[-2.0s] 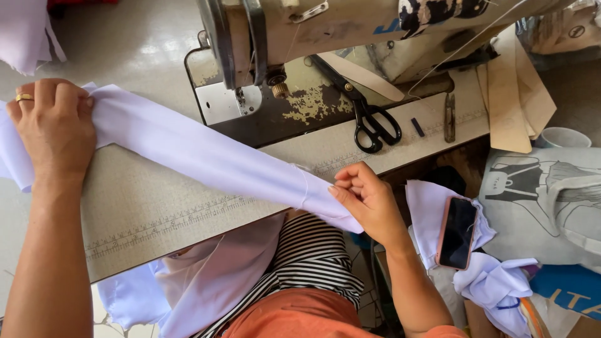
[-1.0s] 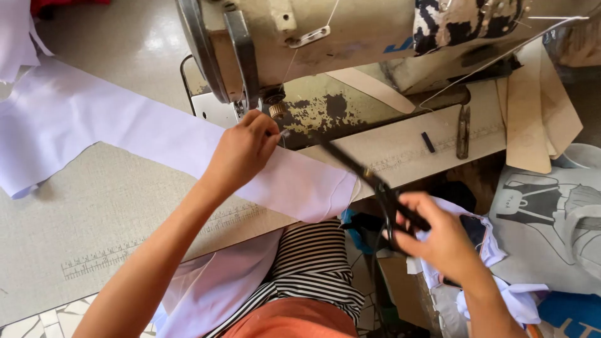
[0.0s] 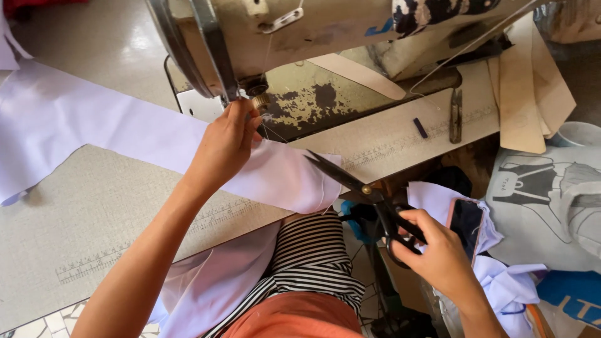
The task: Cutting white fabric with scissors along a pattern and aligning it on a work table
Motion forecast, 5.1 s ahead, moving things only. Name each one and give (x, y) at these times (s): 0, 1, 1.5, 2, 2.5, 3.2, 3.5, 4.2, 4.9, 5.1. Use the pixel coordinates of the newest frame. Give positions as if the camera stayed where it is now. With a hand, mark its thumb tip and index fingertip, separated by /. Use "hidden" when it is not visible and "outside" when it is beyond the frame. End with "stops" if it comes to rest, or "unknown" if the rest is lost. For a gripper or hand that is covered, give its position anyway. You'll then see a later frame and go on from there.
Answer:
long white fabric strip: (136, 129) (153, 136) (157, 138) stops
black tailor's scissors: (374, 199) (429, 221) (424, 233) (447, 244) (398, 226) (484, 255) (442, 239) (417, 175) (359, 160) (363, 120)
left hand: (254, 120)/(250, 120) (335, 170)/(333, 171) (330, 162)/(332, 160) (370, 162)/(367, 163) (306, 307)/(310, 307) (364, 171)/(371, 177) (358, 133)/(361, 136) (281, 225)/(276, 230) (74, 331)/(60, 325) outside
right hand: (396, 244)/(401, 219) (433, 266)/(438, 246) (429, 274)/(434, 252) (447, 290)/(453, 268) (404, 265)/(409, 243) (468, 294)/(479, 276) (433, 282)/(443, 260) (424, 213)/(435, 192) (380, 181)/(393, 169) (384, 144)/(393, 132)

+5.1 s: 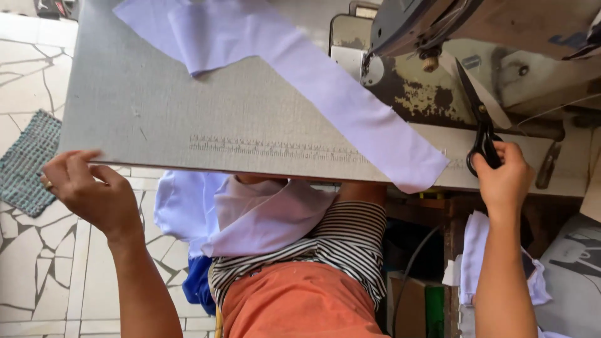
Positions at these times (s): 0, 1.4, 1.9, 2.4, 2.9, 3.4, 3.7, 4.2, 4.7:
long white fabric strip: (305, 68) (305, 68) (342, 119) (390, 210) (313, 209) (312, 192) (320, 177) (318, 172) (333, 164)
black tailor's scissors: (483, 119) (487, 86) stops
left hand: (89, 175)/(98, 157) (198, 104)/(192, 95) (287, 96)/(283, 94) (272, 301)/(281, 273) (294, 210)/(299, 181) (353, 120)/(357, 123) (342, 124)/(359, 130) (326, 104)/(328, 120) (318, 94)/(319, 86)
right hand: (480, 155)/(494, 147) (449, 172)/(463, 163) (548, 192)/(561, 200) (480, 117)/(493, 91) (366, 116)/(354, 110) (342, 157)/(336, 143) (366, 177)/(325, 161) (331, 200)/(328, 188) (378, 145)/(389, 134)

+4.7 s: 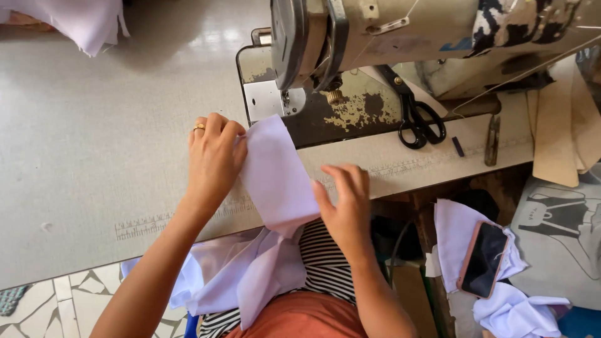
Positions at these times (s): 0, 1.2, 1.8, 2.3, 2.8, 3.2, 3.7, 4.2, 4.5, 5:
long white fabric strip: (282, 202) (275, 167) (275, 172) (281, 169) (283, 169) (283, 170) (283, 172) (285, 175) (285, 172) (288, 170)
left hand: (241, 141)/(238, 135) (281, 117)/(281, 122) (285, 119)/(283, 130) (288, 108)/(287, 117) (294, 116)/(292, 112) (292, 116)/(291, 111) (289, 112)/(284, 120) (290, 112)/(285, 119) (289, 109)/(283, 117) (277, 109)/(284, 110)
right hand: (312, 183)/(321, 169) (290, 121)/(288, 113) (293, 133)/(286, 121) (294, 138)/(291, 139) (296, 135)/(299, 133) (299, 137)/(300, 137) (303, 139)/(301, 135) (289, 151)/(295, 138) stops

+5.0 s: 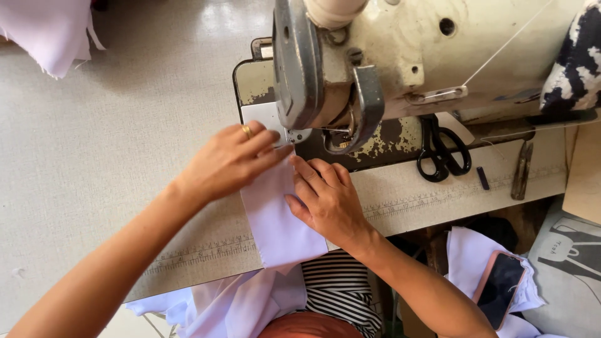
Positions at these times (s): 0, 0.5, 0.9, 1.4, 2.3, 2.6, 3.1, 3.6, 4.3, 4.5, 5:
long white fabric strip: (285, 228) (283, 225) (282, 225) (281, 222) (283, 217) (286, 216) (284, 220) stops
left hand: (273, 146)/(282, 147) (268, 141)/(276, 140) (260, 139)/(268, 142) (262, 136)/(268, 137) (254, 137)/(273, 129) (268, 181)/(279, 175) (284, 145)/(291, 145) (285, 142)/(284, 150) (293, 147)/(283, 156) (294, 155)/(285, 160) (294, 203)/(299, 186)
right hand: (286, 195)/(295, 178) (284, 174)/(291, 157) (283, 169)/(287, 152) (283, 164)/(288, 148) (304, 164)/(303, 139) (309, 193)/(316, 171) (304, 182)/(300, 185) (305, 194)/(307, 185) (311, 198)/(307, 193) (311, 201)/(307, 192) (307, 216)/(302, 200)

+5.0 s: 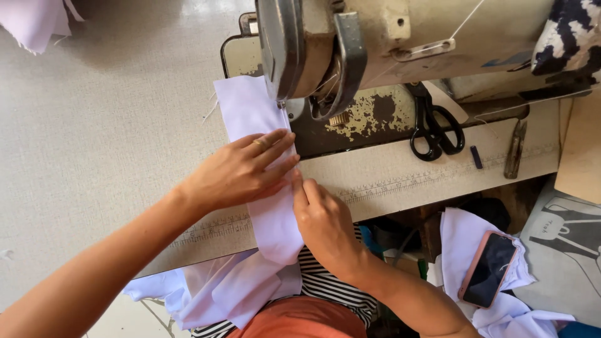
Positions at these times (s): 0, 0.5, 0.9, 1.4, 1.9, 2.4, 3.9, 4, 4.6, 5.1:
long white fabric strip: (274, 197) (270, 192) (264, 176) (265, 169) (265, 160) (263, 158) (265, 173) (266, 172) (264, 144) (260, 128)
left hand: (287, 179)/(293, 161) (283, 181)/(289, 155) (274, 153)/(277, 130) (270, 134)/(274, 117) (280, 191)/(284, 180) (275, 198)/(285, 188) (285, 127)/(273, 140) (286, 129)/(275, 142) (278, 168)/(290, 159) (266, 149)/(284, 147)
right hand: (301, 192)/(296, 176) (299, 182)/(290, 164) (294, 159)/(283, 142) (309, 159)/(302, 145) (297, 164)/(291, 160) (295, 166)/(289, 170) (300, 175)/(294, 168) (300, 175)/(294, 167) (301, 188)/(296, 172) (296, 173)/(290, 160)

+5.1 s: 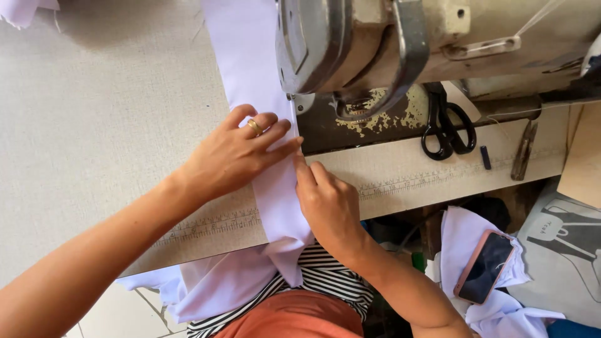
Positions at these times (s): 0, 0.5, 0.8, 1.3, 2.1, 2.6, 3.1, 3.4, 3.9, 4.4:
long white fabric strip: (268, 122) (266, 140) (275, 145) (272, 133) (276, 142) (280, 143) (268, 101) (267, 105) (266, 123) (268, 122)
left hand: (274, 145)/(292, 143) (263, 113)/(284, 112) (264, 121)/(284, 119) (283, 179)/(303, 173) (290, 101)/(288, 116) (297, 101)/(287, 117) (301, 134)/(294, 141) (289, 149)/(295, 147) (280, 110)/(284, 117) (287, 103)/(284, 118)
right hand: (304, 170)/(298, 157) (299, 147)/(291, 130) (316, 148)/(308, 143) (309, 154)/(302, 153) (312, 159)/(312, 157) (315, 157)/(312, 148) (310, 164)/(306, 156) (309, 167)/(305, 157) (310, 165)/(301, 156) (311, 166)/(300, 152)

